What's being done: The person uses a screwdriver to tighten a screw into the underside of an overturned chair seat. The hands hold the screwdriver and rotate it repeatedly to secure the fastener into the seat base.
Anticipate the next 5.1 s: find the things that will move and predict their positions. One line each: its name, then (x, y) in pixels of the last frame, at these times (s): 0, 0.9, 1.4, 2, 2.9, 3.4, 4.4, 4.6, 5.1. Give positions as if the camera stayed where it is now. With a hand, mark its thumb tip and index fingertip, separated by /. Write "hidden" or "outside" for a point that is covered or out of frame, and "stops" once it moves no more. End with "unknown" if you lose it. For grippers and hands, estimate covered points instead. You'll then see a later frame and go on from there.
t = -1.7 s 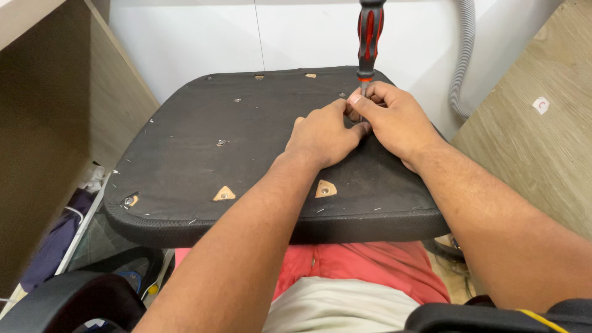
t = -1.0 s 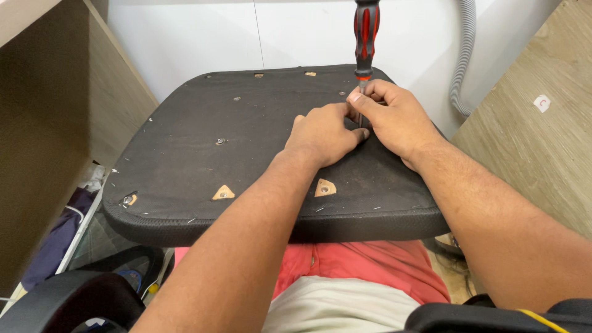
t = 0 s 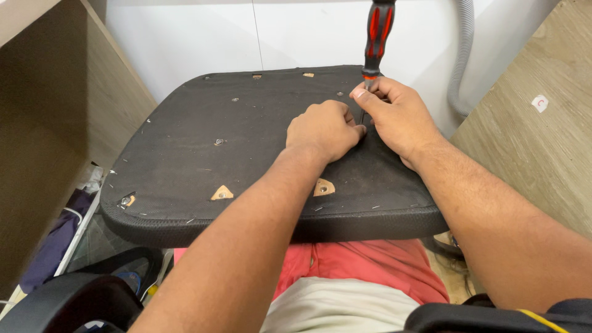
red and black screwdriver: (373, 59) (381, 58) (392, 68) (404, 59) (409, 54) (378, 59) (371, 50) (389, 49) (376, 45)
left hand: (359, 133)/(347, 133) (364, 132)/(350, 134) (358, 126)/(353, 128) (367, 132)/(359, 128) (362, 134)/(355, 132) (360, 132)/(346, 127) (369, 119)/(363, 122) (373, 128)/(360, 127) (365, 133)/(349, 134)
right hand: (357, 91)/(353, 99) (357, 91)/(354, 99) (358, 90)/(351, 100) (373, 77)/(369, 102) (377, 75)/(370, 97) (371, 81)/(361, 100) (361, 72)/(351, 88) (369, 70)/(357, 82) (385, 44)/(356, 63)

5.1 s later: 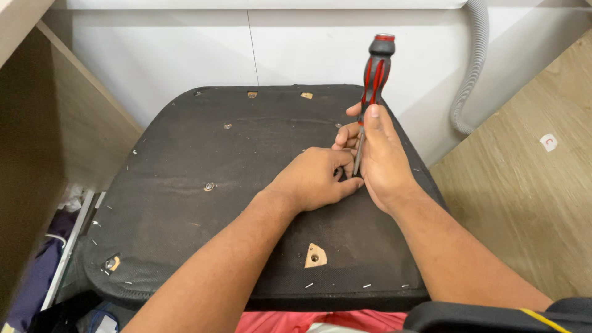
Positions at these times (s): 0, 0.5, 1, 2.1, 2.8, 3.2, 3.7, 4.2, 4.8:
red and black screwdriver: (370, 102) (347, 111) (362, 111) (374, 113) (365, 109) (360, 108) (354, 107) (361, 107) (341, 110)
right hand: (378, 105)/(348, 116) (358, 110)/(329, 119) (378, 106)/(347, 110) (359, 117)/(349, 138) (349, 126)/(339, 141) (351, 125)/(341, 139) (350, 128)/(338, 141) (342, 136)/(335, 148) (338, 141)/(339, 157)

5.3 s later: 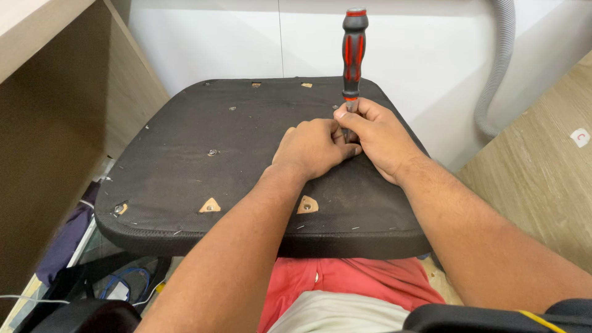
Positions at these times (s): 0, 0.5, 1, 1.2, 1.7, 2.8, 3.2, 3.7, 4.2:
red and black screwdriver: (352, 79) (356, 78) (365, 79) (367, 78) (349, 79) (358, 68) stops
left hand: (355, 152)/(334, 153) (359, 150)/(346, 148) (356, 151)/(334, 154) (360, 147)/(351, 144) (358, 150)/(335, 153) (344, 152)/(342, 152) (341, 153)/(341, 149) (353, 150)/(346, 145) (343, 150)/(338, 144)
right hand: (340, 112)/(337, 121) (339, 112)/(339, 120) (340, 114)/(338, 120) (340, 113)/(339, 121) (340, 113)/(335, 123) (357, 101)/(345, 104) stops

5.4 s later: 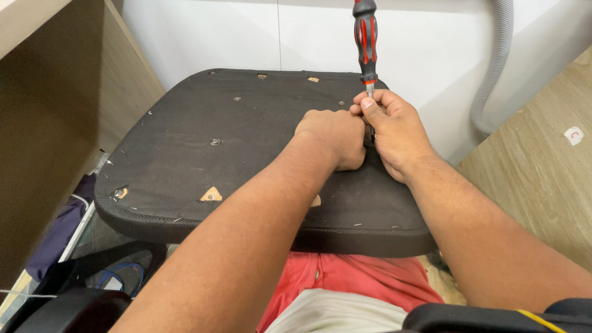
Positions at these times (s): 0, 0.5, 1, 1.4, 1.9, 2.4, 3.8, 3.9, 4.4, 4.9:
red and black screwdriver: (368, 66) (372, 66) (368, 69) (369, 68) (363, 77) (365, 73) (373, 75) (370, 76) (376, 68) (369, 74)
left hand: (348, 150)/(349, 143) (353, 145)/(354, 141) (348, 142)/(343, 136) (352, 149)/(349, 143) (354, 148)/(340, 148) (358, 146)/(345, 145) (362, 146)/(353, 141) (361, 145)/(349, 144) (361, 138)/(344, 137) (358, 144)/(350, 144)
right hand: (366, 99)/(357, 105) (371, 97)/(360, 104) (363, 99)/(351, 102) (358, 102)/(354, 99) (351, 109)/(352, 108) (349, 107)/(339, 107) (355, 109)/(346, 117) (354, 110)/(345, 119) (350, 103)/(342, 114) (352, 109)/(344, 117)

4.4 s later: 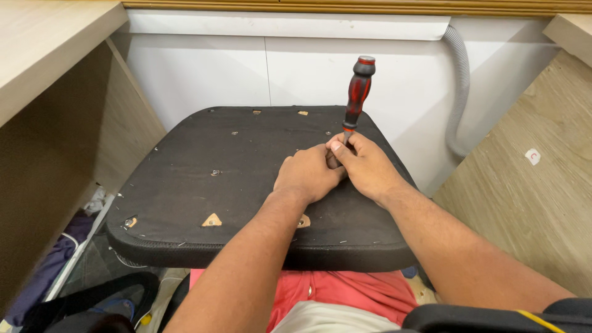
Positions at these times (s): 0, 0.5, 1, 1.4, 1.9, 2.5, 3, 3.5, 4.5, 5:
red and black screwdriver: (352, 113) (348, 117) (350, 112) (339, 112) (329, 113) (333, 110) (360, 113) (341, 111) (351, 113) (353, 118)
left hand: (343, 170)/(329, 168) (341, 175)/(335, 174) (338, 171)/(326, 173) (339, 170)/(327, 167) (341, 170)/(323, 175) (342, 169)/(329, 167) (346, 168)/(337, 171) (345, 170)/(340, 174) (345, 174)/(327, 179) (343, 174)/(332, 171)
right hand: (332, 141)/(326, 150) (335, 145)/(329, 152) (334, 141)/(327, 148) (331, 143)/(326, 142) (325, 135)/(321, 144) (330, 119)/(320, 125) (342, 115)/(324, 134) (339, 114)/(321, 124) (333, 120)/(325, 138) (326, 126)/(317, 140)

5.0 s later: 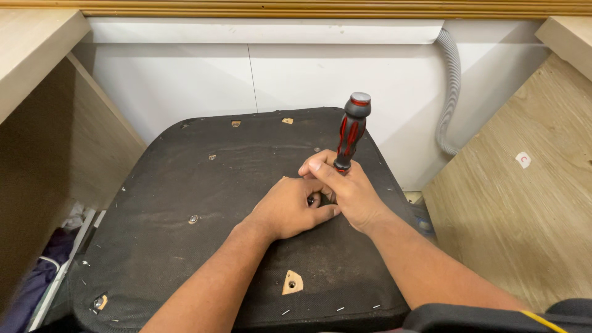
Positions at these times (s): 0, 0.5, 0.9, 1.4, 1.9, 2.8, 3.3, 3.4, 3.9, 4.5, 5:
red and black screwdriver: (346, 151) (324, 151) (323, 151) (325, 154) (342, 152) (333, 151) (337, 150) (336, 150) (355, 143) stops
right hand: (316, 162)/(307, 174) (311, 165)/(304, 175) (311, 168)/(305, 175) (312, 171)/(305, 177) (314, 169)/(307, 176) (309, 169)/(302, 177) (312, 167)/(304, 176) (313, 166)/(307, 174) (328, 148)/(321, 168) (336, 144)/(330, 159) (337, 143)/(329, 161)

